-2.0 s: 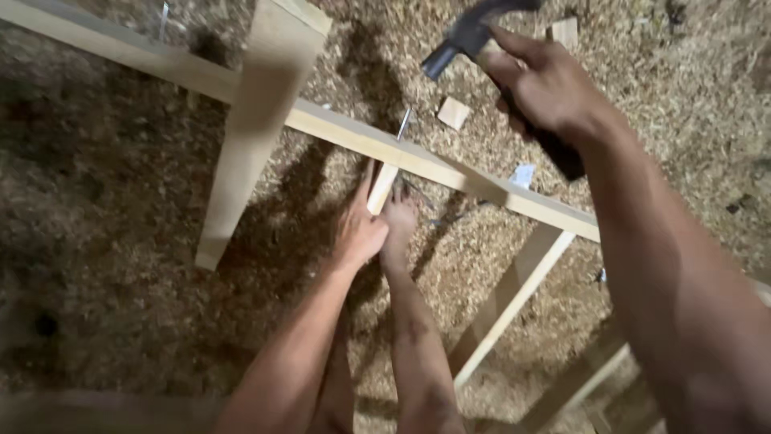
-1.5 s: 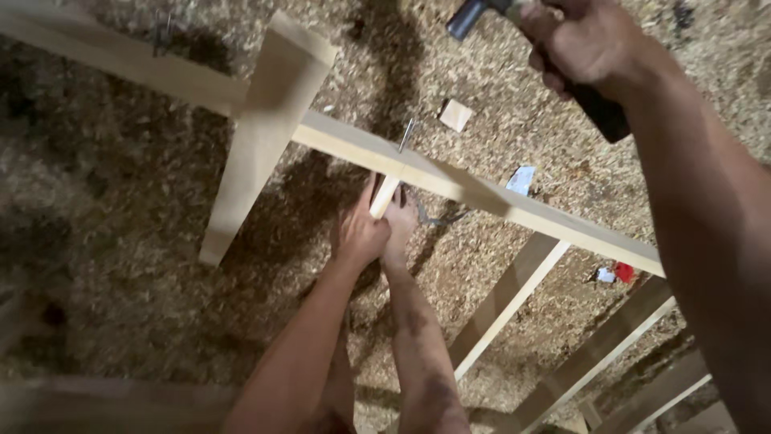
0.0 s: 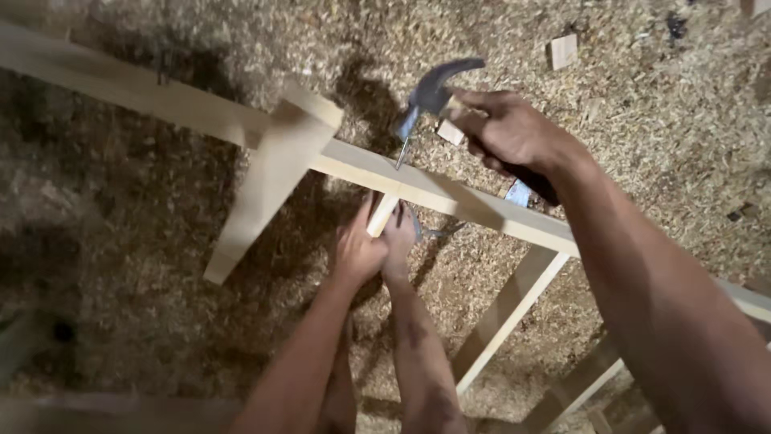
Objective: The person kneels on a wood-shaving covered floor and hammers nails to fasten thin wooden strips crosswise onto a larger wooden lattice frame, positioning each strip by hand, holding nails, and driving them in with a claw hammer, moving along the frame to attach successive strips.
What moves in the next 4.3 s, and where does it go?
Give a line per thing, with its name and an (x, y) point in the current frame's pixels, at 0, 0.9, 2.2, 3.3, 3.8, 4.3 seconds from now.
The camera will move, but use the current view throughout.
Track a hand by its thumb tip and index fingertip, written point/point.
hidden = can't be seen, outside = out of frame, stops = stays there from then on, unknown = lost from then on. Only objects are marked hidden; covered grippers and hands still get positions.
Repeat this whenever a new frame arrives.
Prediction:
claw hammer: (476, 127) (447, 269) (420, 236) (485, 128) (634, 89) (517, 126)
thin wooden strip: (379, 221) (385, 190) (385, 183) (378, 214) (377, 221) (377, 211)
left hand: (383, 228)/(372, 188) (376, 217)/(374, 160) (374, 202)/(386, 155) (374, 233)/(367, 177) (373, 242)/(364, 191) (375, 228)/(365, 180)
right hand: (487, 90)/(478, 82) (450, 261)/(439, 264) (409, 243)/(419, 221) (472, 118)/(479, 88) (551, 78)/(552, 87) (517, 114)/(529, 70)

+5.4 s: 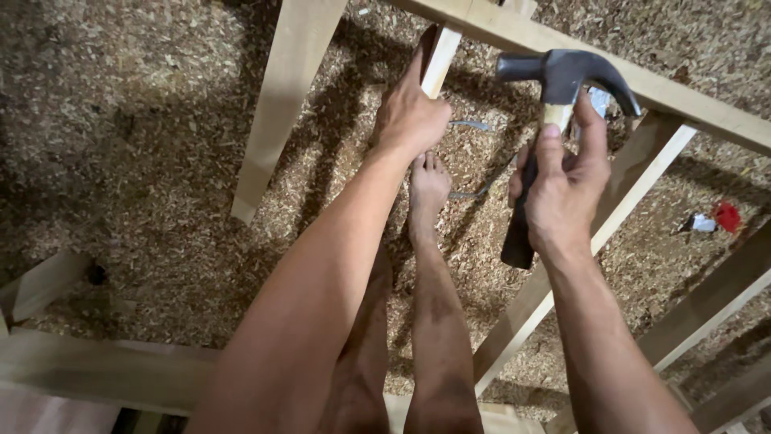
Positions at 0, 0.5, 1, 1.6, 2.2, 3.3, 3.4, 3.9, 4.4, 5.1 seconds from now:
claw hammer: (548, 139) outside outside outside (459, 6) outside outside outside outside outside
thin wooden strip: (436, 70) (426, 103) (426, 120) (426, 122) hidden (430, 115) (429, 118) (425, 118) (423, 122) (421, 124)
left hand: (429, 106)/(413, 35) (424, 124)/(410, 67) (422, 141)/(410, 86) (424, 143)/(407, 97) (432, 147)/(421, 106) (427, 137)/(416, 89) (429, 137)/(410, 86) (428, 137)/(409, 84) (428, 134)/(407, 86) (422, 139)/(402, 96)
right hand: (550, 126)/(576, 85) outside outside outside outside outside outside outside outside outside

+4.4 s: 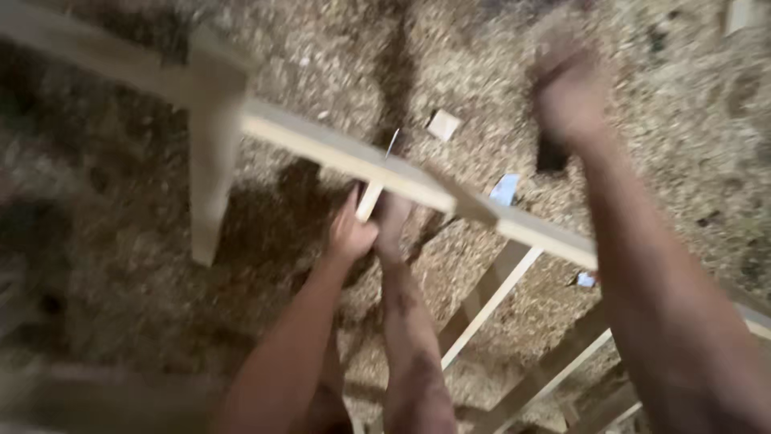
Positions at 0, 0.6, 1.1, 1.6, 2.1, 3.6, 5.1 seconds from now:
claw hammer: (554, 96) (449, 152) (504, 87) (484, 80) (481, 91) (455, 117) (446, 150)
left hand: (370, 217)/(356, 175) (365, 218)/(352, 181) (366, 223)/(353, 188) (371, 223)/(364, 187) (376, 225)/(365, 192) (366, 228)/(359, 186) (371, 218)/(354, 194)
right hand: (522, 53)/(493, 65) (438, 125)/(433, 89) (484, 88)/(488, 70) (527, 49)/(530, 50) (496, 71)/(482, 69) (449, 110)/(441, 96) (440, 149)/(430, 105)

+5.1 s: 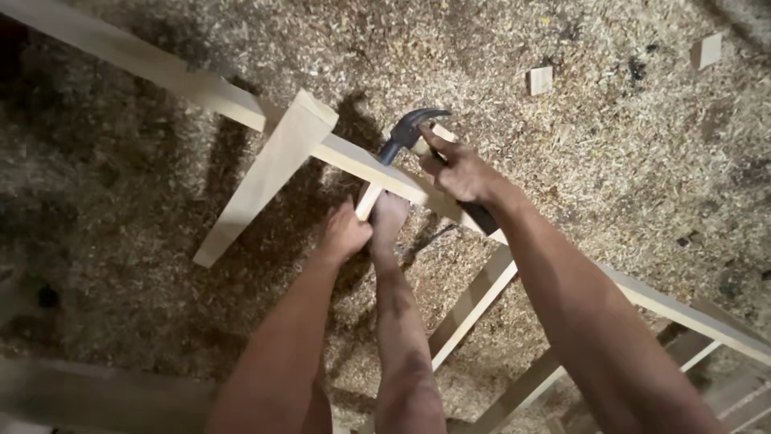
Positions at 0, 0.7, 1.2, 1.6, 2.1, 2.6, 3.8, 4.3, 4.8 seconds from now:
claw hammer: (440, 159) (359, 134) (408, 201) (356, 139) (359, 127) (367, 130) (381, 133) (372, 123) (372, 126)
thin wooden strip: (366, 206) (330, 277) (322, 298) (300, 305) stops
thin wooden strip: (265, 178) (265, 178) (265, 178) (265, 178) (244, 156) (254, 158) (271, 127) (260, 162) (296, 75)
left hand: (367, 222)/(352, 199) (335, 293)/(332, 267) (332, 312)/(321, 301) (295, 238)/(228, 209) (266, 153)/(217, 114) (269, 166)/(236, 136) (279, 144)/(251, 105) (236, 54)/(280, 49) outside
right hand: (434, 157)/(427, 117) (349, 130)/(373, 98) (395, 195)/(397, 185) (344, 140)/(352, 123) (330, 122)/(364, 112) (347, 137)/(371, 131) (360, 134)/(388, 123) (347, 134)/(375, 128) (347, 126)/(373, 105)

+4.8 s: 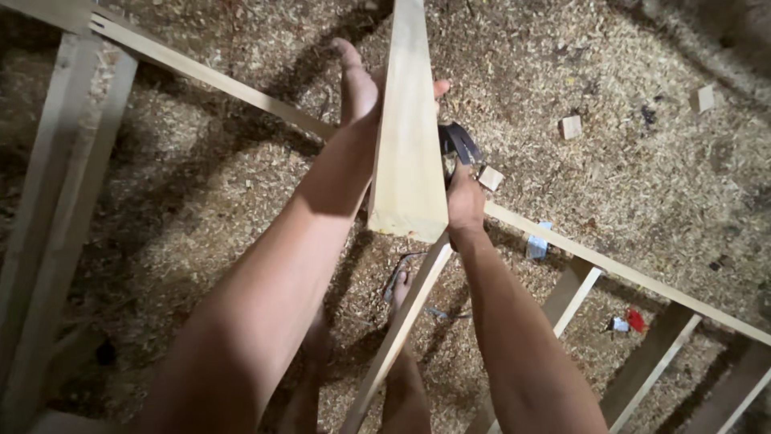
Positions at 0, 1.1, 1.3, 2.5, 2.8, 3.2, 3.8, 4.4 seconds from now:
claw hammer: (455, 163) (459, 164) (458, 165) (441, 144) (443, 142) (439, 149) (392, 246) (345, 221)
thin wooden strip: (407, 121) (358, 178) (368, 194) (324, 259) (315, 268) (303, 285) (285, 290) (297, 233)
left hand: (336, 41)/(420, 52) (361, 217)/(344, 188) (364, 228)/(344, 200) (335, 244)/(335, 234) (331, 253)/(340, 234) (324, 247)/(319, 238) (306, 238)/(286, 247) (302, 207)/(299, 217)
right hand: (436, 163)/(454, 146) (441, 168)/(460, 158) (440, 166)/(457, 149) (419, 145)/(443, 114) (424, 144)/(446, 124) (411, 149)/(443, 113) (377, 231)/(379, 240) (333, 208)/(334, 214)

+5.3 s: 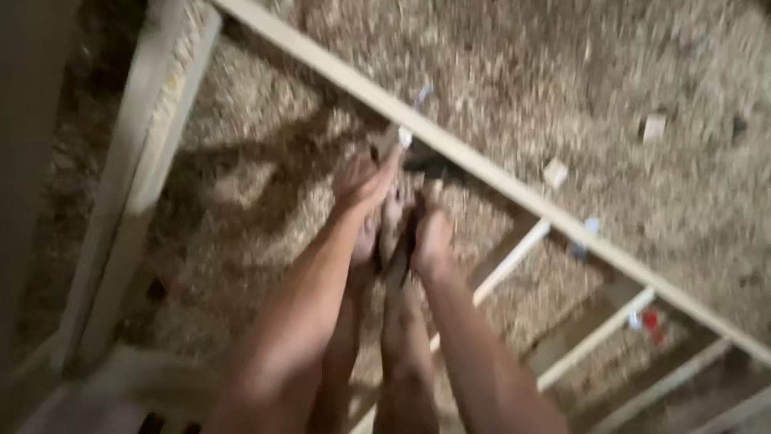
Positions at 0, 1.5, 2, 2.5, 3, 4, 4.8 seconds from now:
claw hammer: (424, 205) (408, 198) (429, 222) (533, 79) (536, 55) (524, 90) (420, 228)
thin wooden strip: (385, 157) (392, 139) (392, 138) (383, 154) (332, 215) (386, 161) (393, 138)
left hand: (402, 139)/(373, 149) (402, 133)/(388, 168) (398, 130)/(383, 167) (399, 150)/(381, 154) (395, 159)/(375, 176) (398, 148)/(378, 170) (398, 131)/(391, 169)
right hand: (432, 182)/(418, 201) (422, 186)/(399, 186) (441, 214)/(424, 218) (527, 46)/(534, 37) (542, 43)/(531, 45) (527, 69)/(522, 63) (424, 219)/(418, 207)

